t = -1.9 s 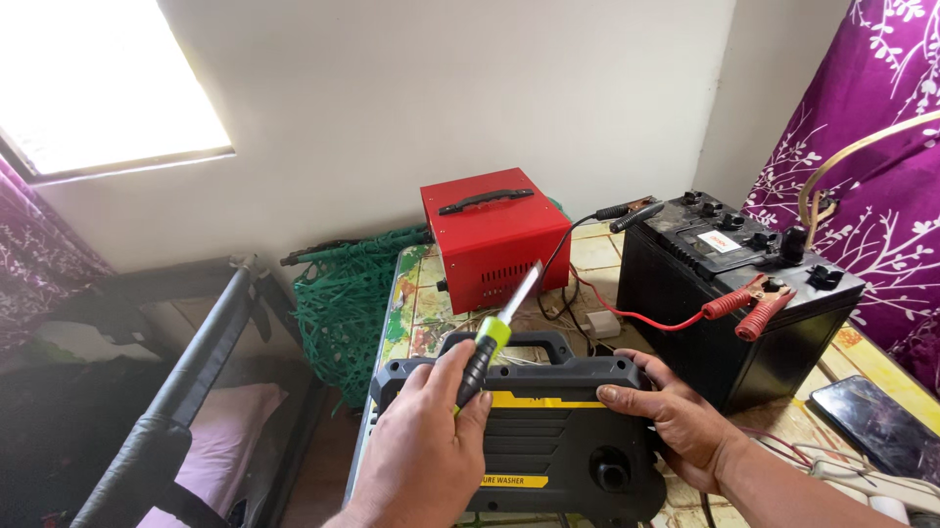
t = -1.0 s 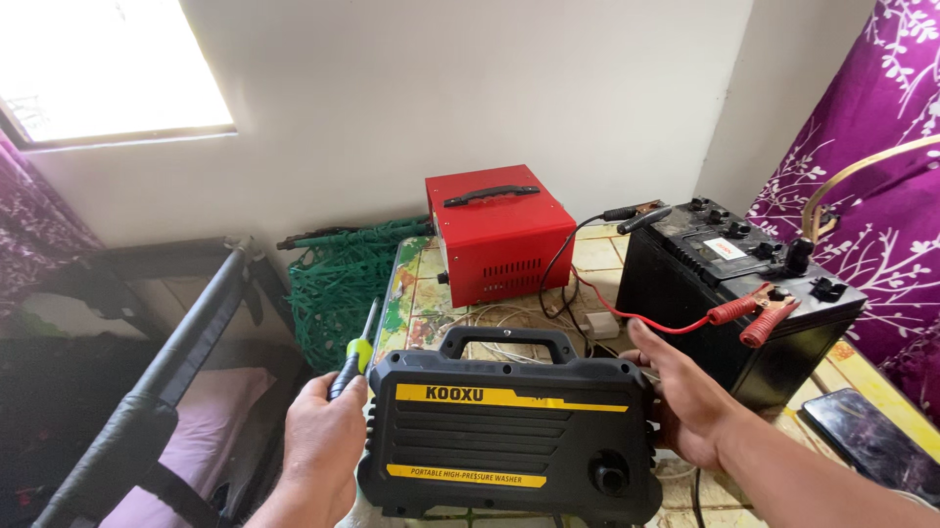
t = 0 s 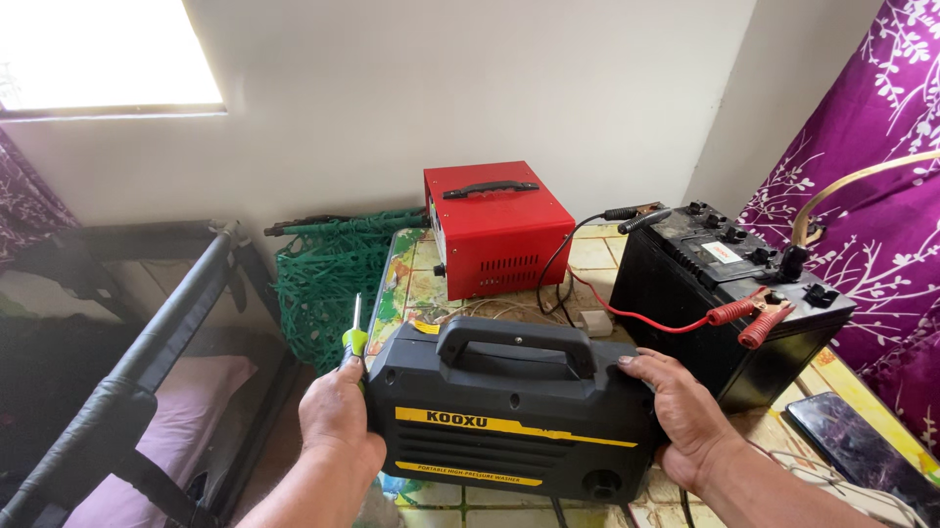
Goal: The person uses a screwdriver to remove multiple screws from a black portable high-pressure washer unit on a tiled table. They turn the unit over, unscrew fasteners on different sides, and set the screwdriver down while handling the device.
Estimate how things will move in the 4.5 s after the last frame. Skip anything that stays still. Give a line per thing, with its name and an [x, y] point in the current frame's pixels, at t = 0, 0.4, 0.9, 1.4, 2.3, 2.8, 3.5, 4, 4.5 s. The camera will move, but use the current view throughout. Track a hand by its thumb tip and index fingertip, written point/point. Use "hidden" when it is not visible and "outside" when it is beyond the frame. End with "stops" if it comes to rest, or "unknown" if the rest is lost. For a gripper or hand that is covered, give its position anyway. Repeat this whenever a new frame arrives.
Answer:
black portable pressure washer: [511, 411] [507, 417] [512, 412] [515, 412] [497, 413] [511, 407] [546, 407] [556, 404] [542, 402]
green and black screwdriver: [354, 340] [351, 348] [359, 340] [393, 308] [347, 365] [376, 431] [419, 448] [424, 449] [432, 453]
left hand: [351, 357]/[362, 356] [350, 363]/[356, 361] [353, 356]/[363, 353] [395, 361]/[368, 332] [358, 389]/[336, 365] [386, 460]/[374, 421] [393, 507]/[409, 450] [407, 511]/[414, 451] [429, 505]/[427, 451]
right hand: [627, 361]/[622, 354] [625, 365]/[623, 347] [617, 343]/[609, 353] [616, 351]/[611, 355] [553, 361]/[553, 377] [546, 298]/[530, 322] [524, 325]/[528, 339] [526, 362]/[566, 315] [531, 479]/[609, 350]

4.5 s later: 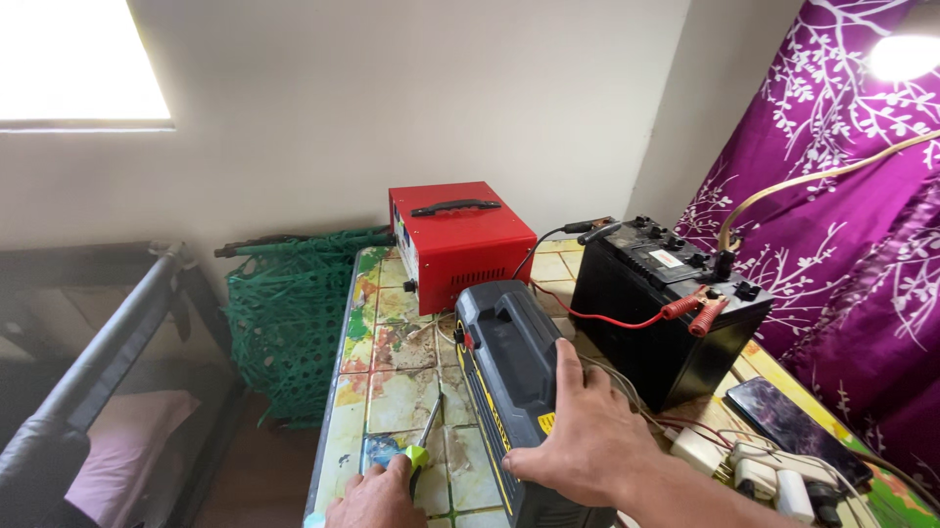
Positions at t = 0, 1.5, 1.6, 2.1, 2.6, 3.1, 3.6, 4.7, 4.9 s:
black portable pressure washer: [521, 396] [543, 393] [540, 392] [541, 383] [534, 376] [533, 375] [532, 374] [537, 374] [530, 383]
left hand: [411, 515]/[404, 463] [481, 342]/[427, 311] [479, 345]/[425, 310] [470, 366]/[408, 320] [482, 356]/[409, 310] [479, 348]/[418, 311] [480, 357]/[409, 307] [461, 367]/[418, 324] [445, 344]/[419, 340]
right hand: [517, 466]/[577, 344] [599, 429]/[664, 322] [596, 415]/[666, 377] [609, 396]/[662, 367] [605, 374]/[622, 395] [604, 372]/[626, 391] [608, 373]/[627, 384] [610, 370]/[623, 383] [645, 357]/[634, 387]

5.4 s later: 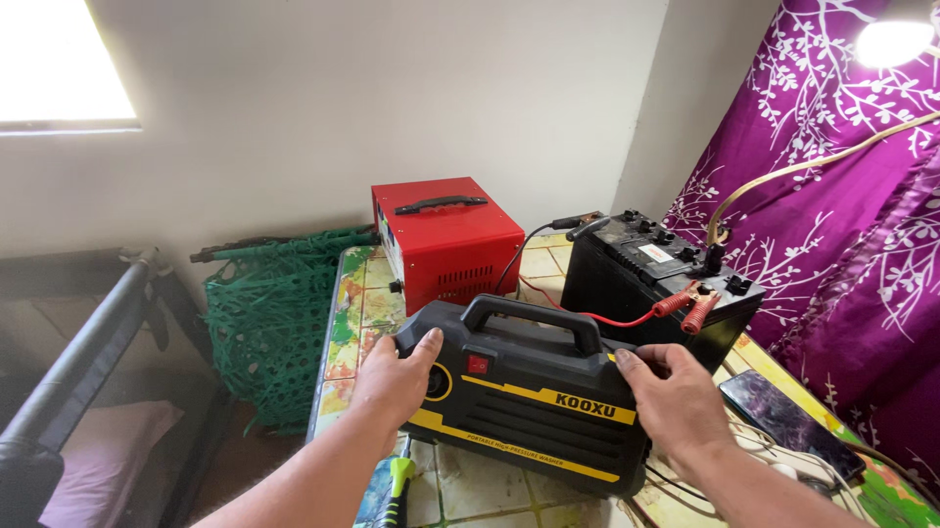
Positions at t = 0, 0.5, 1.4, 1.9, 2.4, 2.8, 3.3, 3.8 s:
small yellow sticker: [611, 356] [599, 354] [548, 382] [563, 393] [563, 391] [540, 399] [507, 422] [521, 466]
left hand: [437, 331]/[410, 348] [438, 331]/[410, 352] [530, 397]/[519, 345] [548, 383]/[542, 390] [550, 378]/[549, 394] [537, 392]/[544, 401] [512, 406]/[517, 407] [489, 425]/[496, 434]
right hand: [627, 360]/[633, 365] [615, 346]/[605, 362] [558, 373]/[556, 369] [558, 392]/[555, 404] [561, 391]/[550, 388] [548, 401]/[548, 397] [533, 413]/[527, 410] [525, 435]/[517, 433]

